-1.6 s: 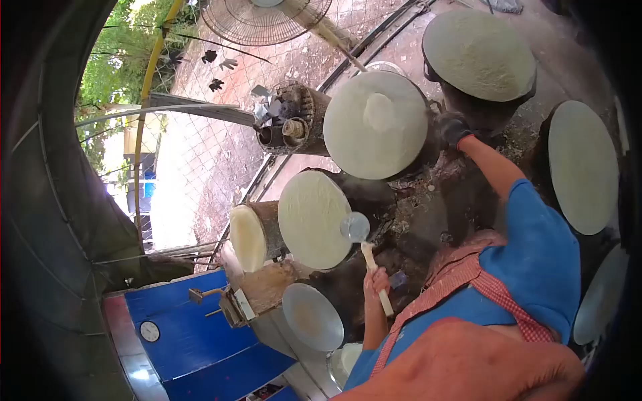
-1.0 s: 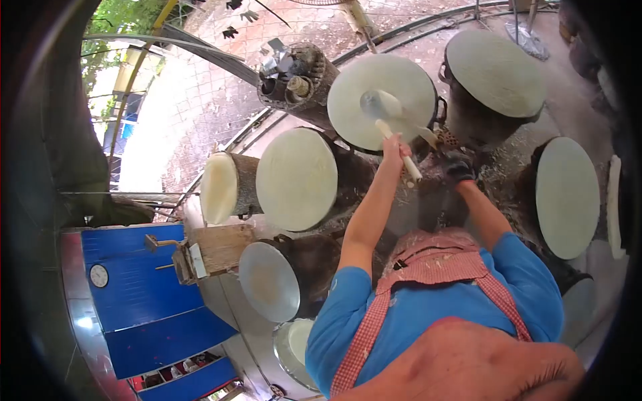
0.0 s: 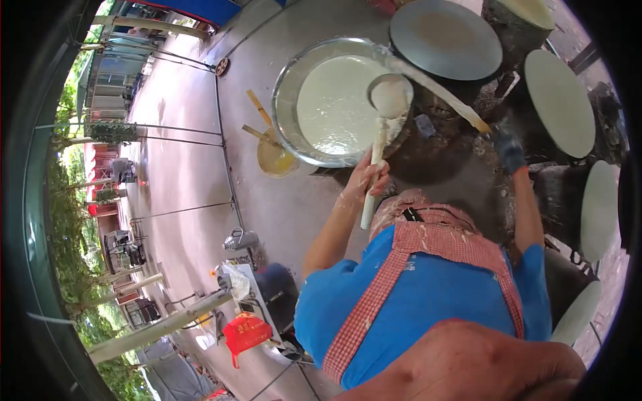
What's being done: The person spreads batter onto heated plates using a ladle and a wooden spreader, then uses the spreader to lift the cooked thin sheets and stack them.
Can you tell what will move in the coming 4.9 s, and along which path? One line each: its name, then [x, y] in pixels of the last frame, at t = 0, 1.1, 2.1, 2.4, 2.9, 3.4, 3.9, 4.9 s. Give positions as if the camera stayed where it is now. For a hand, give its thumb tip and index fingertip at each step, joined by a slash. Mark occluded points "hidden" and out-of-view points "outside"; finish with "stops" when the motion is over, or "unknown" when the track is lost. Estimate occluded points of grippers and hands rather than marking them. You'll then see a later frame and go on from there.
metal ladle with wooden handle: [380, 138] [135, 54] [431, 59] [446, 14] outside [380, 64] [380, 66] [375, 101]
long flat wooden spreader: [441, 93] outside [488, 112] [496, 47] [485, 39] [472, 37] [458, 42] [438, 30]
left hand: [385, 164]/[381, 144] [151, 62]/[149, 50] [427, 57]/[429, 58] [455, 29]/[450, 27] [424, 16]/outside [380, 84]/[375, 61] [379, 89]/[373, 65] [389, 122]/[368, 106]
right hand: [489, 136]/[492, 129] [342, 13]/outside [511, 175]/[518, 172] [519, 99]/[522, 87] [493, 68]/[494, 68] [479, 61]/[482, 63] [476, 59]/[475, 59] [481, 50]/[481, 51]

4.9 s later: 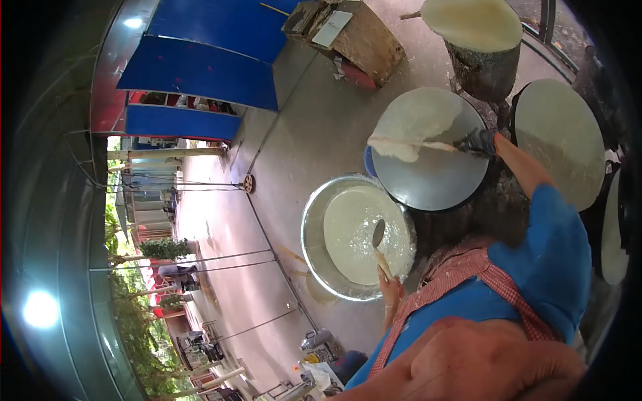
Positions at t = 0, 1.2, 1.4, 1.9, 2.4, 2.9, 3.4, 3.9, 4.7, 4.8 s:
metal ladle with wooden handle: [382, 262] [381, 291] [380, 293] [366, 302] [364, 318] [377, 307] [400, 291] [380, 298] [387, 240] [394, 230]
long flat wooden spreader: [419, 143] [406, 147] [431, 177] [418, 215] [438, 218] [475, 177] [471, 124] [474, 157] [465, 167] [471, 171]
left hand: [397, 279]/[378, 267] [398, 305]/[380, 297] [393, 307]/[376, 298] [374, 314]/[365, 300] [365, 331]/[367, 337] [379, 323]/[380, 329] [398, 305]/[397, 314] [382, 308]/[380, 315] [386, 247]/[385, 254] [394, 231]/[393, 239]
right hand: [467, 144]/[468, 141] [451, 132]/[450, 130] [476, 136]/[475, 133] [451, 256]/[454, 246] [462, 243]/[463, 236] [489, 213]/[490, 204] [487, 147]/[492, 144] [477, 197]/[480, 195] [503, 194]/[502, 186] [505, 202]/[504, 193]

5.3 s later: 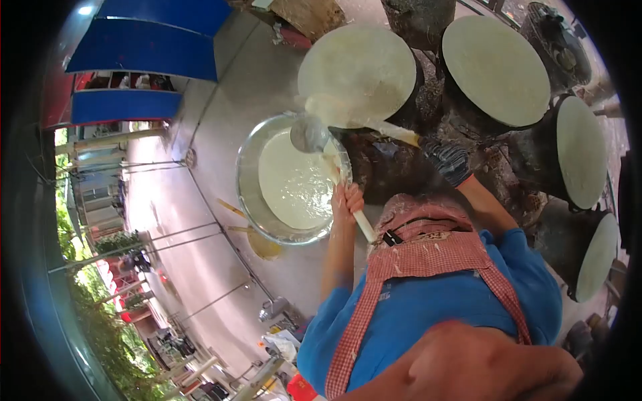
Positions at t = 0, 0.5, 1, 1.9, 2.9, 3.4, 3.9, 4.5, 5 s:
metal ladle with wooden handle: [334, 174] [302, 213] [298, 218] [213, 214] outside outside [457, 375] [458, 369] [457, 354]
long flat wooden spreader: [379, 125] [333, 150] [326, 205] [295, 192] outside outside [399, 392] [420, 391] outside
left hand: [341, 174]/[346, 185] [304, 216]/[307, 214] [297, 214]/[298, 220] [208, 211]/[209, 220] outside [436, 400]/outside [453, 366]/[461, 378] [451, 359]/[461, 367] [447, 347]/[460, 352]
right hand: [431, 154]/[427, 141] [376, 156]/[378, 145] [353, 216]/[360, 207] [331, 226]/[336, 215] [368, 398]/outside [392, 391]/[391, 390] [397, 378]/[400, 375] [400, 384]/[402, 383] [395, 394]/[399, 391]

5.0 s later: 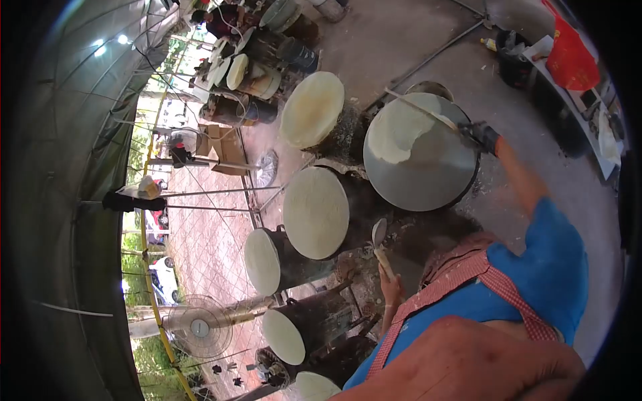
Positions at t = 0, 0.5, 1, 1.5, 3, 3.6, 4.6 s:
metal ladle with wooden handle: [383, 259] [389, 281] [392, 293] [394, 301] [377, 328] [408, 298] [394, 306]
long flat wooden spreader: [426, 112] [403, 143] [406, 162] [422, 175] [462, 177] [458, 203] [444, 173]
left hand: [396, 276]/[380, 264] [405, 293]/[388, 285] [408, 300]/[390, 295] [409, 306]/[391, 301] [382, 344]/[389, 348] [407, 314]/[406, 323] [395, 313]/[393, 321]
right hand: [462, 140]/[458, 143] [446, 130]/[443, 135] [450, 141]/[446, 139] [461, 139]/[460, 140] [488, 213]/[487, 210] [488, 214]/[490, 208] [473, 195]/[475, 187]

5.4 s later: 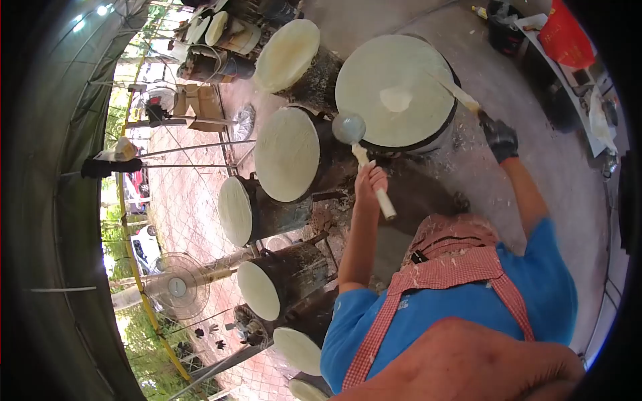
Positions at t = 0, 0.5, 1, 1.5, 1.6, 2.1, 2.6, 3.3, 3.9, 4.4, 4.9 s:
metal ladle with wooden handle: [362, 159] [371, 204] [336, 251] [352, 331] [353, 338] [346, 337] [355, 336] [357, 342] [355, 357] [337, 369] [342, 378]
long flat wooden spreader: [456, 92] [411, 150] [352, 150] [298, 294] [294, 304] [304, 306] [337, 349] [312, 372] [232, 362] hidden hidden
thin round cooked sheet: [298, 351] [298, 351] [298, 351] [298, 351] [298, 351] [298, 351] [298, 351] [299, 357] [259, 362] [243, 361] outside
left hand: [370, 164]/[368, 171] [372, 211]/[374, 215] [340, 256]/[341, 254] [354, 330]/[356, 331] [355, 337]/[357, 338] [351, 338]/[354, 337] [359, 336]/[363, 337] [360, 342]/[359, 342] [357, 358]/[355, 356] [341, 368]/[339, 366] [345, 377]/[343, 376]
right hand: [484, 128]/[477, 116] [460, 190]/[458, 174] [407, 165]/[404, 156] [317, 273]/[313, 267] [310, 284]/[306, 279] [298, 280]/[295, 279] [305, 333]/[305, 338] [287, 349]/[284, 350] [238, 354]/[233, 351] [235, 383]/[234, 381] outside

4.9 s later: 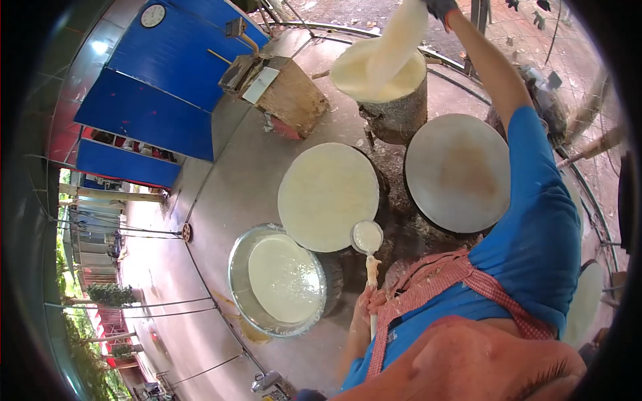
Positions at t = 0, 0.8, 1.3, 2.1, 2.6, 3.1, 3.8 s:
metal ladle with wooden handle: [372, 271] [378, 266] [388, 271] [482, 368] [530, 343] [578, 305] [578, 296]
long flat wooden spreader: hidden [426, 52] [489, 209] [513, 382] [525, 362] [564, 325] [581, 314]
thin round cooked sheet: [396, 42] [380, 68] [384, 71] stops
left hand: [370, 283]/[372, 295] [374, 264]/[374, 275] [379, 279]/[367, 283] [477, 367]/[471, 365] [528, 344]/[525, 344] [576, 311]/[575, 310] [575, 295]/[572, 297]
right hand: outside [431, 69]/[436, 70] [481, 258]/[487, 259] [480, 398]/[479, 396] [492, 384]/[501, 380] [539, 348]/[542, 345] [542, 347]/[543, 341]

